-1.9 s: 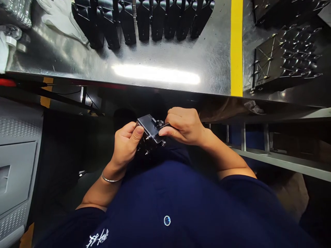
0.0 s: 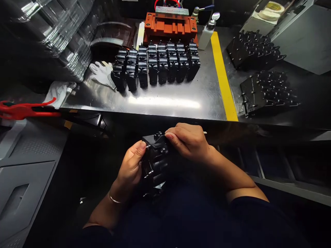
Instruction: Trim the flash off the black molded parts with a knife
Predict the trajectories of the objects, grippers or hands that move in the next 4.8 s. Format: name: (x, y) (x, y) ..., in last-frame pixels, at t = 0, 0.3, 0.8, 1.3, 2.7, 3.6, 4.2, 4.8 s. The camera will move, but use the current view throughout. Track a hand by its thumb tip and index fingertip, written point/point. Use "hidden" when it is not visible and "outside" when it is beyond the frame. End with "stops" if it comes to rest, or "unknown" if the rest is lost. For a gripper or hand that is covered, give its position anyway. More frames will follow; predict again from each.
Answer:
black molded plastic part: (155, 157) (156, 157) (157, 160) (150, 133) (156, 146) (153, 121) (152, 122) (153, 163)
slim metal trimming knife: (181, 134) (182, 134) (182, 139) (190, 134) (185, 138) (180, 120) (182, 126) (172, 139)
left hand: (148, 141)/(154, 145) (149, 142)/(155, 147) (152, 144)/(157, 147) (144, 137)/(146, 133) (150, 151)/(152, 152) (155, 136)/(158, 128) (152, 140)/(156, 137) (144, 157)/(145, 167)
right hand: (167, 135)/(165, 138) (168, 135)/(166, 138) (168, 141)/(167, 143) (182, 142)/(173, 129) (170, 180)/(182, 153) (174, 116)/(165, 112) (171, 121)/(164, 123) (167, 142)/(156, 139)

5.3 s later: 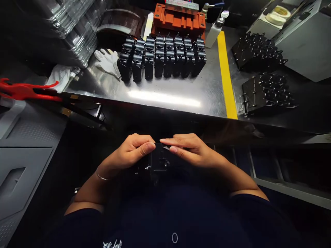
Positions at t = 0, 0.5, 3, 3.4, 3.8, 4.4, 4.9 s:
black molded plastic part: (159, 160) (162, 158) (207, 53) stops
black molded plastic part: hidden hidden (236, 65) (182, 100) (163, 117) stops
slim metal trimming knife: (176, 148) (174, 145) hidden (194, 112) (187, 92) (194, 101) (195, 102)
left hand: (156, 142)/(151, 157) (160, 142)/(152, 155) (167, 123)/(162, 125) (179, 111)/(169, 107) (161, 117)/(155, 114) (161, 119)/(156, 116) (160, 120)/(157, 116)
right hand: (171, 150)/(158, 142) (170, 148)/(158, 142) (232, 71)/(240, 69) (187, 115)/(189, 112) (184, 93)/(180, 92) (176, 98)/(180, 103) (178, 100)/(182, 105)

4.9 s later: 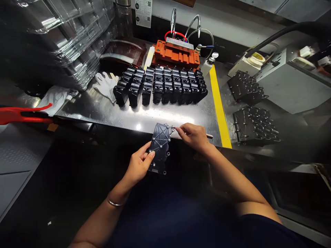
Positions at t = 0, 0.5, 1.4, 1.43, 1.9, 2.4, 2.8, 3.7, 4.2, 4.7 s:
black molded plastic part: (160, 148) (160, 148) (160, 148) (160, 148) (160, 147) (160, 147) (160, 166) (135, 157) (136, 166) (133, 151)
slim metal trimming knife: (191, 132) (191, 140) (187, 141) (187, 141) (189, 142) (190, 148) (184, 145) (162, 165) (164, 164) (179, 162)
left hand: (156, 152)/(154, 142) (156, 152)/(154, 142) (157, 152)/(154, 141) (157, 152)/(154, 141) (156, 152)/(154, 142) (158, 152)/(155, 141) (152, 170)/(157, 157) (141, 160)/(129, 151) (133, 162)/(125, 160) (135, 163)/(133, 151)
right hand: (175, 129)/(179, 133) (174, 138)/(178, 141) (175, 138)/(177, 141) (175, 138)/(177, 141) (174, 139)/(176, 142) (173, 143)/(175, 146) (176, 148)/(175, 146) (159, 165)/(154, 161) (158, 162)/(154, 159) (157, 164)/(158, 146)

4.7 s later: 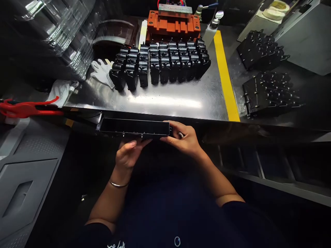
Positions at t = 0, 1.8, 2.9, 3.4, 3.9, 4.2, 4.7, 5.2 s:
black molded plastic part: (134, 128) hidden (138, 162) (145, 170) (150, 158) (153, 157) (155, 141) (159, 145)
slim metal trimming knife: (180, 135) (173, 134) (184, 131) (188, 127) (177, 122) (175, 124) (182, 126) (195, 133)
right hand: (159, 138)/(159, 123) (167, 134)/(164, 134) (178, 133)/(175, 131) (177, 142)/(174, 139) (170, 121)/(167, 125) (168, 129)/(167, 133) (175, 133)/(175, 127) (172, 149)/(188, 142)

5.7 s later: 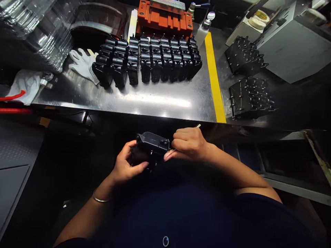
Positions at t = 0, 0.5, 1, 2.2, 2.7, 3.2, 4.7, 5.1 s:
black molded plastic part: (151, 149) (145, 149) (149, 159) (153, 154) (154, 150) (131, 139) (136, 147) (136, 145)
slim metal trimming knife: (184, 138) (184, 139) (177, 142) (177, 141) (170, 144) (158, 131) (161, 143) (165, 160)
left hand: (148, 160)/(140, 143) (139, 156)/(135, 142) (140, 161)/(142, 150) (145, 160)/(151, 146) (149, 159)/(152, 141) (135, 139)/(134, 138) (134, 154)/(136, 152) (137, 155)/(140, 149)
right hand: (165, 160)/(179, 149) (169, 142)/(172, 145) (171, 144)/(172, 148) (162, 166)/(173, 149) (160, 156)/(159, 143) (156, 133)/(152, 135) (160, 142)/(159, 150) (158, 177)/(170, 163)

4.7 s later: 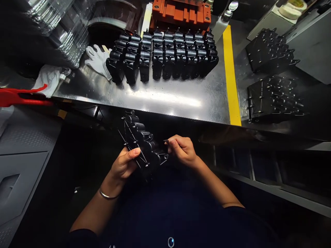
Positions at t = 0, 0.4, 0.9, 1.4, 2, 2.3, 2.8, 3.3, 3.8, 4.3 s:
black molded plastic part: (143, 144) (144, 143) (145, 142) (146, 143) (149, 156) (147, 131) (141, 141) (139, 146) (141, 142) (144, 146)
slim metal trimming knife: (169, 142) (172, 160) (170, 142) (173, 148) (186, 135) (183, 133) (173, 142) (160, 158) (171, 139) (177, 130)
left hand: (141, 151)/(143, 149) (144, 152)/(146, 147) (146, 143)/(149, 142) (146, 144)/(151, 143) (148, 150)/(154, 165) (140, 146)/(141, 142) (146, 143)/(145, 146) (139, 154)/(140, 152) (140, 144)/(138, 144) (137, 146)/(140, 140)
right hand: (168, 141)/(166, 149) (164, 177)/(177, 164) (164, 152)/(175, 150) (166, 158)/(179, 153) (178, 145)/(170, 125) (169, 134)/(168, 126) (163, 135)/(164, 140) (157, 163)/(161, 154) (155, 146)/(165, 146) (160, 138)/(165, 139)

